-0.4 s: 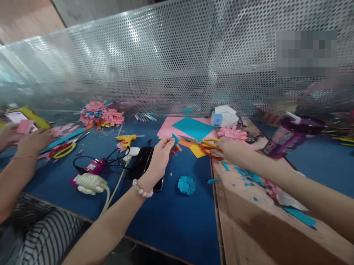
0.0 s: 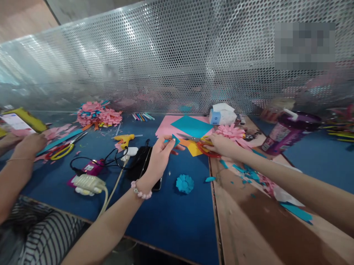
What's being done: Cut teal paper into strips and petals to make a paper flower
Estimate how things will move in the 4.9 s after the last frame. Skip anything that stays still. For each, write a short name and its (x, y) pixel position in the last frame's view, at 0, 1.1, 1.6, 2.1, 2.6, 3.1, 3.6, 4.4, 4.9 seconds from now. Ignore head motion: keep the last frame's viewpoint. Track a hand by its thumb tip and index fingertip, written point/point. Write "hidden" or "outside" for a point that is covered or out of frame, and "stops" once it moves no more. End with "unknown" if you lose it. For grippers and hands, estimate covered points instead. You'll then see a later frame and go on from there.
scissors with red and yellow handles: (201, 142) hidden hidden hidden (222, 187) stops
small folded teal paper piece: (176, 141) (180, 142) (180, 144) (182, 146) (183, 147) (184, 147) stops
left hand: (177, 140)/(176, 140) (180, 142)/(178, 144) (178, 144)/(174, 148) (182, 148)/(176, 153) (182, 150)/(176, 153) (183, 150)/(177, 154) (182, 150)/(176, 154) (184, 151)/(179, 155) (185, 152)/(179, 155)

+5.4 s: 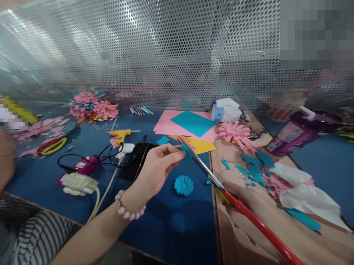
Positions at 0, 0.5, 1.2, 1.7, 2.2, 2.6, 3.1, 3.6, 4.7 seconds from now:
scissors with red and yellow handles: (226, 193) (226, 193) (224, 194) (223, 194) (227, 154) (197, 141) stops
small folded teal paper piece: (186, 149) (186, 150) (186, 150) (186, 151) (168, 140) (158, 139) (160, 140) (163, 142) (173, 145)
left hand: (185, 153)/(178, 158) (185, 153)/(177, 159) (185, 153)/(178, 158) (185, 154)/(178, 158) (166, 140)/(166, 140) (157, 138)/(157, 137) (160, 140)/(159, 138) (164, 142)/(163, 140) (173, 145)/(175, 144)
right hand: (220, 202)/(216, 198) (221, 204)/(219, 203) (222, 207)/(214, 199) (218, 203)/(218, 203) (212, 163)/(218, 169) (199, 141)/(201, 140) (180, 156)/(183, 157) (188, 153)/(185, 152) (229, 175)/(205, 170)

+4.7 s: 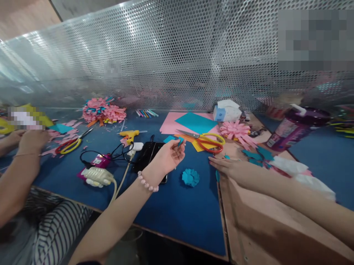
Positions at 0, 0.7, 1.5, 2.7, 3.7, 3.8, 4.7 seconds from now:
small folded teal paper piece: (180, 141) (183, 139) (189, 146) stops
left hand: (180, 141)/(183, 140) (182, 142)/(181, 141) (193, 149)/(189, 148) (191, 147)/(190, 147) stops

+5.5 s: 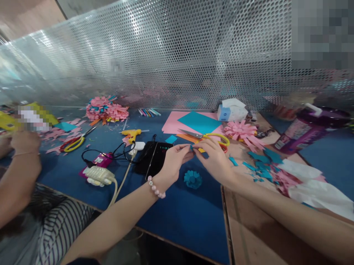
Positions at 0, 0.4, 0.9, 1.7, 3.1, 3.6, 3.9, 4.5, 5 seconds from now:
left hand: (192, 145)/(192, 145) (193, 145)/(193, 144) (192, 144)/(191, 142) (192, 145)/(192, 143) (200, 148)/(200, 152) (201, 150)/(204, 156) (201, 151)/(205, 157) stops
right hand: (196, 149)/(192, 149) (197, 151)/(189, 146) (199, 145)/(195, 146) (194, 149)/(193, 150) (200, 149)/(198, 150) (200, 148)/(197, 150) (200, 147)/(198, 151) stops

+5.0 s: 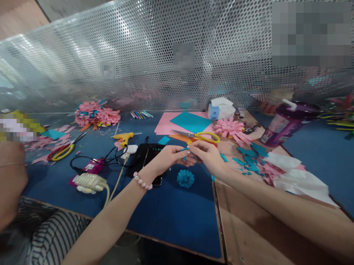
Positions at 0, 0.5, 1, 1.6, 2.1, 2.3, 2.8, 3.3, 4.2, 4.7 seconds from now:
left hand: (191, 152)/(194, 155) (191, 152)/(195, 154) (191, 152)/(195, 154) (191, 152)/(195, 154) (191, 152)/(195, 154) (191, 152)/(195, 154) (191, 152)/(194, 155) (192, 153)/(193, 156) (189, 150)/(191, 152) (186, 147)/(185, 148)

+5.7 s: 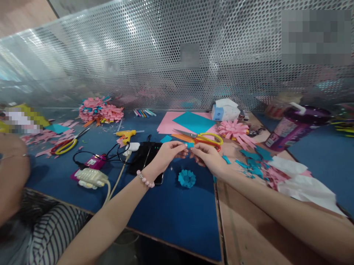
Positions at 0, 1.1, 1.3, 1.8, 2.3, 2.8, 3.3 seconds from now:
small folded teal paper piece: (190, 146) (189, 145) (189, 146) (190, 146) (191, 148) (192, 155) (192, 148)
left hand: (188, 146)/(189, 149) (187, 147)/(187, 150) (189, 148)/(188, 151) (189, 148)/(188, 151) (191, 152)/(191, 156) (193, 156)/(191, 160) (192, 150)/(191, 154)

